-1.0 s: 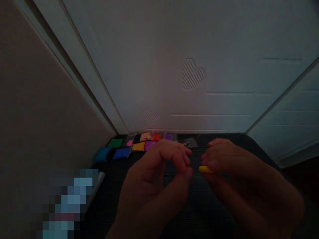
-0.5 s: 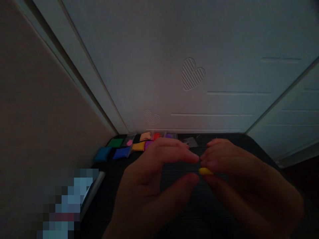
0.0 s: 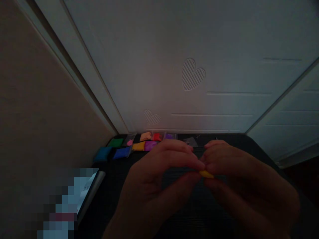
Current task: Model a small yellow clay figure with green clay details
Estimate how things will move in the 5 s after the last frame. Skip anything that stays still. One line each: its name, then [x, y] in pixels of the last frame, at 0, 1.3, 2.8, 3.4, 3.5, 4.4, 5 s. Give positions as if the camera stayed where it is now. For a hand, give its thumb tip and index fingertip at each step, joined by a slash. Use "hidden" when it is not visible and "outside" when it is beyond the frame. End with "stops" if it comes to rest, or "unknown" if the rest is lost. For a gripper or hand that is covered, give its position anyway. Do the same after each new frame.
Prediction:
small yellow clay piece: [206, 175] [202, 169] [192, 153] [192, 153] [192, 153] [195, 157] [201, 162]
left hand: [194, 177]/[207, 170] [197, 169]/[205, 164] [191, 155]/[195, 150] [192, 155]/[194, 149] [192, 155]/[195, 150] [193, 159]/[199, 155] [193, 162]/[198, 157]
right hand: [208, 180]/[210, 171] [204, 176]/[202, 165] [212, 171]/[207, 152] [211, 177]/[202, 156] [211, 179]/[202, 156] [204, 171]/[200, 152] [203, 169]/[203, 161]

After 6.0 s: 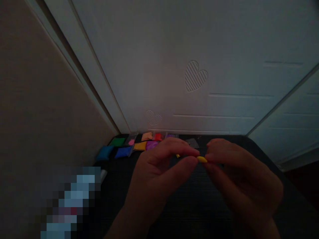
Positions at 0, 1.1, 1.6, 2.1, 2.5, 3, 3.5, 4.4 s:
small yellow clay piece: [202, 159] [204, 164] [206, 165] [207, 165] [208, 165] [185, 165] [186, 171] [188, 171]
left hand: [196, 159]/[201, 153] [199, 172]/[209, 160] [199, 174]/[208, 162] [200, 175]/[202, 168] [198, 174]/[202, 166] [159, 141]/[156, 138] [154, 128]/[149, 127] [149, 127]/[145, 129]
right hand: [208, 166]/[208, 161] [208, 167]/[207, 159] [211, 164]/[209, 158] [212, 164]/[209, 158] [210, 166]/[211, 160] [190, 167]/[187, 164] [190, 172]/[187, 171] [195, 170]/[190, 168]

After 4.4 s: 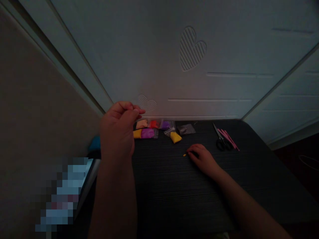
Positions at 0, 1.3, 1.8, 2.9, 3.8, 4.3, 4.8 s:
left hand: [140, 110]/[135, 111] [152, 111]/[147, 109] [159, 113]/[155, 110] stops

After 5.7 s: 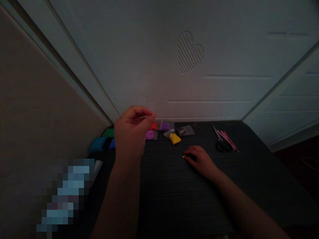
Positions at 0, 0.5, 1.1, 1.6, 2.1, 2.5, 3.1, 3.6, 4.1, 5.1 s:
left hand: [155, 115]/[152, 113] [154, 115]/[150, 113] [151, 116]/[147, 116] [150, 115]/[145, 116] [146, 116]/[144, 120] [145, 115]/[141, 118] [145, 117]/[143, 120] [145, 113]/[142, 117] [145, 115]/[141, 116] [144, 117]/[142, 119]

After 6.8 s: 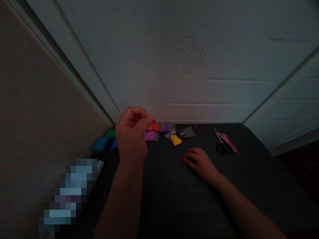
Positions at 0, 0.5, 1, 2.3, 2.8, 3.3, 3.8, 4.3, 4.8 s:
small yellow clay piece: [184, 159] [184, 158] [184, 158] [195, 158] [200, 160] [207, 157] [203, 160] [203, 160] [207, 163]
left hand: [151, 118]/[148, 118] [154, 119]/[149, 118] [153, 119]/[148, 117] [191, 157]/[197, 153] [194, 152]/[199, 153] [200, 167]/[201, 149] [201, 169]/[214, 153] [200, 168]/[213, 154] [198, 160]/[204, 149]
right hand: [187, 160]/[184, 157] [187, 160]/[184, 157] [187, 159]/[184, 158] [204, 161]/[201, 155] [206, 163]/[208, 155] [211, 160]/[211, 153] [210, 162]/[208, 154] [210, 163]/[208, 155] [214, 166]/[214, 158]

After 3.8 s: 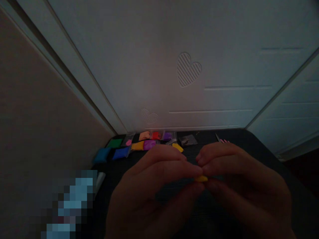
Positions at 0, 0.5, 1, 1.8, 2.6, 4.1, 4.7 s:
small yellow clay piece: [201, 179] [202, 178] [206, 181] [210, 185] [179, 168] [179, 180] [179, 180]
left hand: [198, 191]/[210, 177] [198, 189]/[209, 178] [194, 183]/[200, 170] [199, 184]/[207, 180] [127, 143]/[115, 139] [48, 138]/[33, 136] [120, 142]/[122, 138]
right hand: [208, 183]/[204, 176] [208, 183]/[205, 177] [213, 187]/[210, 181] [209, 193]/[207, 182] [184, 173]/[179, 170] [180, 176]/[177, 173] [181, 173]/[178, 172]

